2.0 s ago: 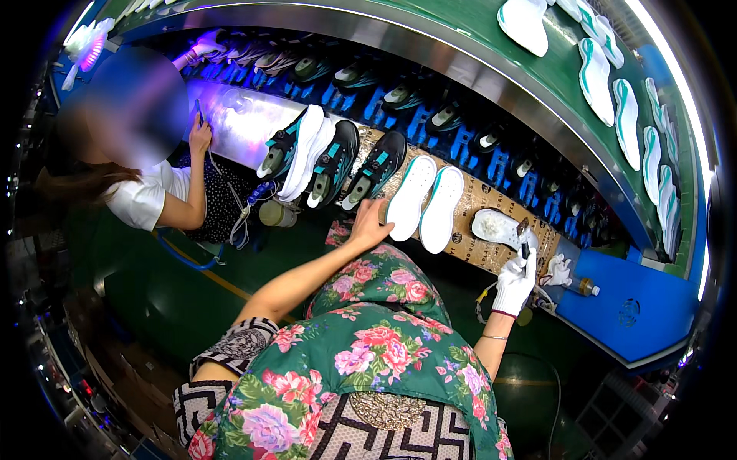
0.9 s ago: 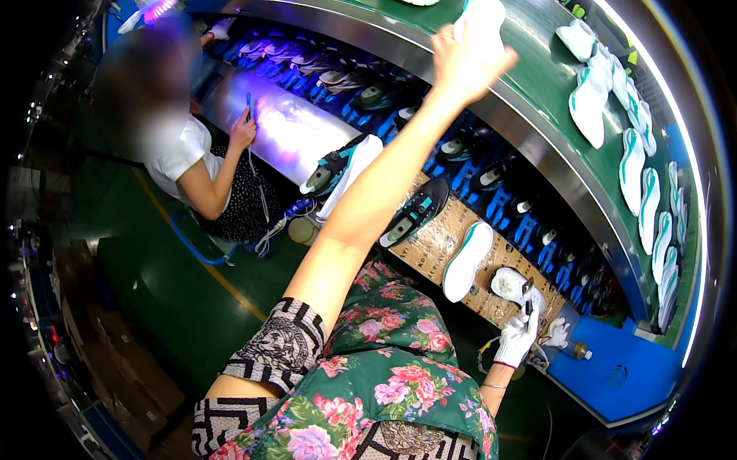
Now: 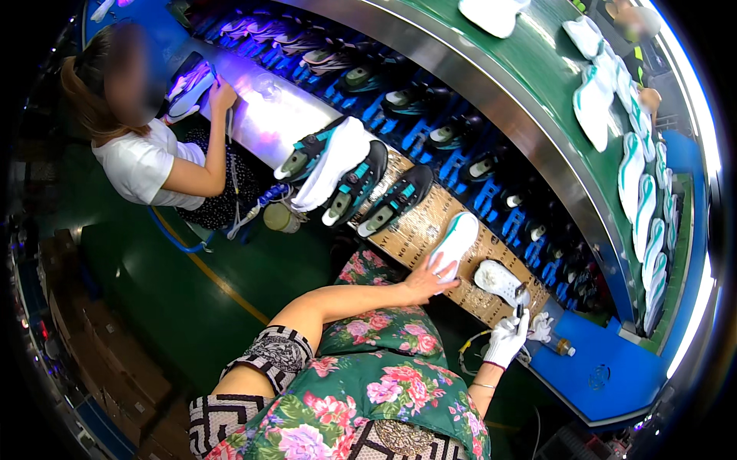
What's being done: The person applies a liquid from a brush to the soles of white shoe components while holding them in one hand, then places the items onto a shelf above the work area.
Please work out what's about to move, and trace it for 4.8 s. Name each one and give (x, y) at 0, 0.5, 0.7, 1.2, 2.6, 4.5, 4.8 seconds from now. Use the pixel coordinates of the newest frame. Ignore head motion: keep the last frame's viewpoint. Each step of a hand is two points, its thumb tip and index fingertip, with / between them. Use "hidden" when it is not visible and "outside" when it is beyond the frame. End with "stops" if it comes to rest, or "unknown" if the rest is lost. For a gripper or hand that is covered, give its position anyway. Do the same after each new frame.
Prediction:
glue brush with feed tube: (519, 305) (516, 300) (513, 298) (510, 300) (516, 289) (499, 263) (498, 270)
white sole with teal trim: (453, 246) (458, 222) (493, 127) (538, 56) (511, 40) hidden hidden
white sole with pink trim: outside outside outside outside outside (466, 260) (455, 252)
left hand: (428, 300)/(457, 280) (427, 257)/(436, 240) (468, 226)/(480, 212) (522, 85)/(538, 84) outside (462, 232)/(488, 245) (447, 217)/(482, 232)
right hand: (528, 314)/(524, 309) (526, 309)/(522, 305) (523, 309)/(519, 303) (519, 311)/(516, 305) (524, 296)/(521, 283) (488, 277)/(499, 264) (488, 279)/(500, 267)

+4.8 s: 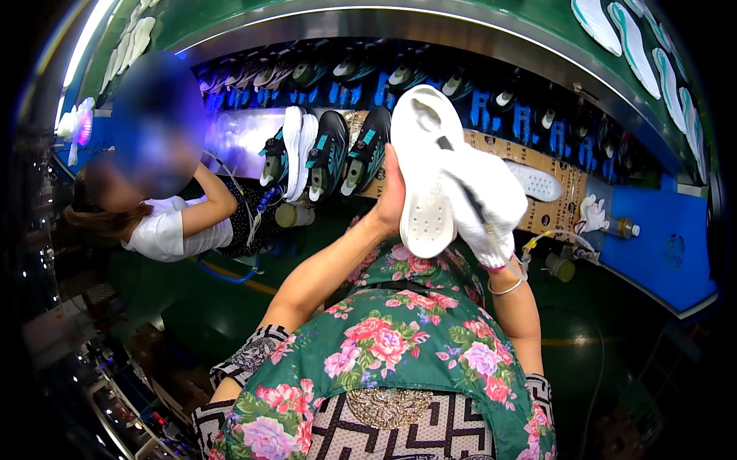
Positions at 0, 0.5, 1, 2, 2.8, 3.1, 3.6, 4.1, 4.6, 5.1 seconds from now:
glue brush with feed tube: (454, 164) (402, 182) (399, 184) (401, 195) (411, 200) (410, 193) (456, 149) (447, 165) (446, 121) (415, 142)
white sole with pink trim: (426, 170) (393, 144) (374, 127) (428, 128) (429, 161) (430, 142) (434, 157) (426, 153) (427, 148) (429, 130)
left hand: (382, 140)/(444, 137) (341, 122)/(421, 116) (319, 115)/(408, 112) (405, 88)/(453, 123) (463, 137)/(441, 138) (451, 110)/(441, 135) (427, 139)/(449, 142) (384, 152)/(427, 133) (397, 142)/(445, 133) (399, 139)/(461, 139)
right hand: (450, 180)/(449, 160) (423, 206)/(416, 187) (413, 211)/(400, 199) (411, 228)/(402, 215) (420, 209)/(412, 193) (432, 205)/(428, 187) (468, 161)/(469, 147) (457, 178)/(459, 163) (447, 174)/(450, 145) (433, 181)/(455, 136)

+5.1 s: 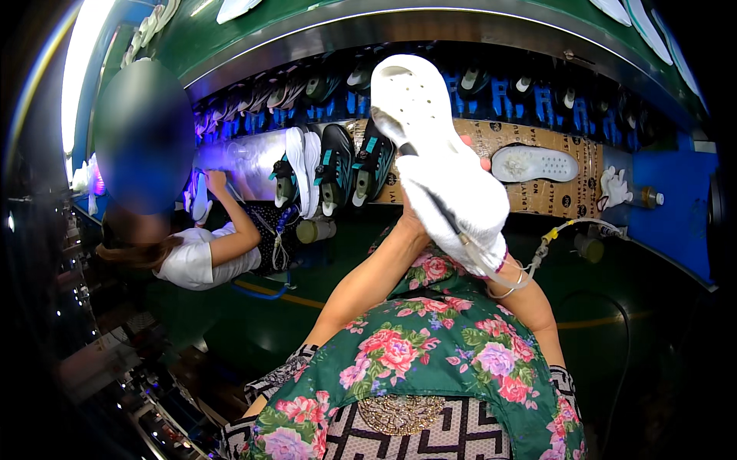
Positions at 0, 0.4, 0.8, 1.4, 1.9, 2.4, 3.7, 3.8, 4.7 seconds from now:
glue brush with feed tube: (407, 149) (408, 169) (429, 166) (422, 189) (408, 202) (419, 193) (502, 152) (510, 153) (523, 151)
white sole with pink trim: (424, 132) (406, 125) (398, 125) (407, 121) (436, 112) (435, 111) (197, 25) stops
left hand: (396, 146)/(460, 134) (376, 138)/(444, 122) (361, 130)/(430, 111) (351, 116)/(432, 106) (381, 89)/(446, 93) (378, 99)/(433, 100) (207, 55)/(240, 29) (215, 44)/(210, 40) (147, 96)/(141, 101)
right hand: (430, 186)/(447, 135) (429, 195)/(425, 171) (438, 204)/(428, 182) (434, 219)/(425, 201) (425, 229)/(411, 219) (433, 203)/(430, 192) (521, 154)/(515, 146) (528, 153)/(521, 149) (540, 146)/(532, 147)

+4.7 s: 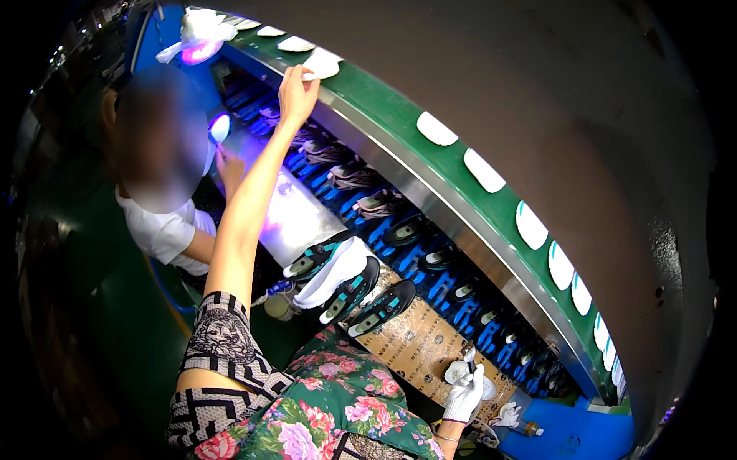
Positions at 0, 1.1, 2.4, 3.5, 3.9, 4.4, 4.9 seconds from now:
glue brush with feed tube: (471, 363) (449, 353) (413, 358) (412, 356) (409, 355) (445, 349) (439, 348)
white sole with pink trim: (320, 66) (416, 356) (432, 334) (444, 328) (433, 338) (434, 314) (427, 337)
left hand: (316, 78)/(308, 74) (391, 321)/(432, 355) (393, 296)/(435, 328) (440, 284)/(448, 316) (452, 320)/(428, 323) (438, 280)/(453, 295) (409, 311)/(434, 322)
right hand: (484, 367)/(478, 364) (456, 362)/(461, 353) (412, 375)/(418, 364) (405, 377)/(407, 369) (407, 372)/(409, 363) (451, 357)/(450, 350) (444, 355)/(449, 350)

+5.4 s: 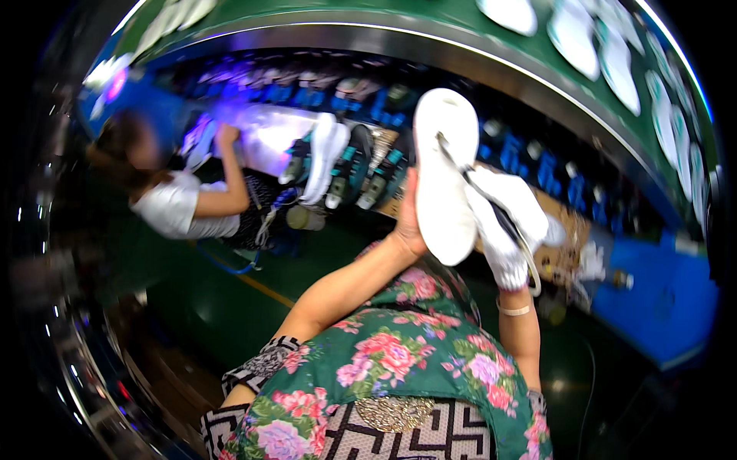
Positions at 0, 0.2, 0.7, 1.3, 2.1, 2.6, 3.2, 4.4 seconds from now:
glue brush with feed tube: (466, 172) (482, 158) (446, 178) (466, 195) (454, 214) (454, 208) (441, 203) (437, 209)
white sole with pink trim: (446, 176) (454, 184) (451, 168) (441, 179) (434, 206) (432, 201) (425, 178) (455, 157)
left hand: (408, 165)/(462, 165) (426, 176)/(468, 173) (418, 166)/(469, 164) (412, 160)/(450, 151) (413, 166)/(436, 169) (408, 187)/(431, 168) (386, 169)/(440, 160) (408, 120)/(478, 147)
right hand: (478, 196)/(483, 179) (481, 199)/(491, 180) (455, 214)/(473, 191) (472, 218)/(478, 204) (461, 231)/(467, 218) (460, 226)/(465, 211) (446, 225)/(452, 210) (436, 247)/(435, 228)

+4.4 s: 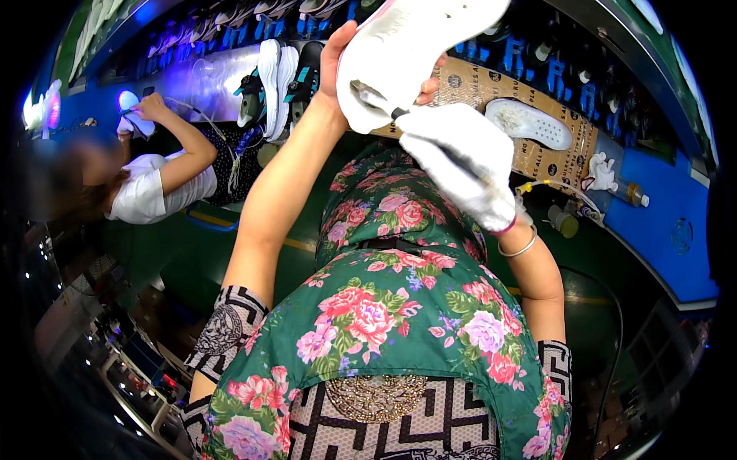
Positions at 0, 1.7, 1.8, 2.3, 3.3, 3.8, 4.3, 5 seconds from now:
glue brush with feed tube: (398, 114) (451, 97) (450, 98) (466, 108) (495, 112) (513, 110) (536, 98) (437, 85)
white sole with pink trim: (409, 46) hidden outside hidden hidden hidden hidden hidden
white shoe sole: hidden hidden hidden hidden hidden hidden (129, 79) (403, 164)
left hand: (335, 17)/(438, 30) outside outside unknown
right hand: (407, 162)/(399, 138) (475, 100)/(471, 87) (469, 101)/(465, 87) (485, 112)/(481, 101) (512, 117)/(508, 103) (528, 113)/(520, 105) (555, 100)/(543, 92) (459, 102)/(459, 78)

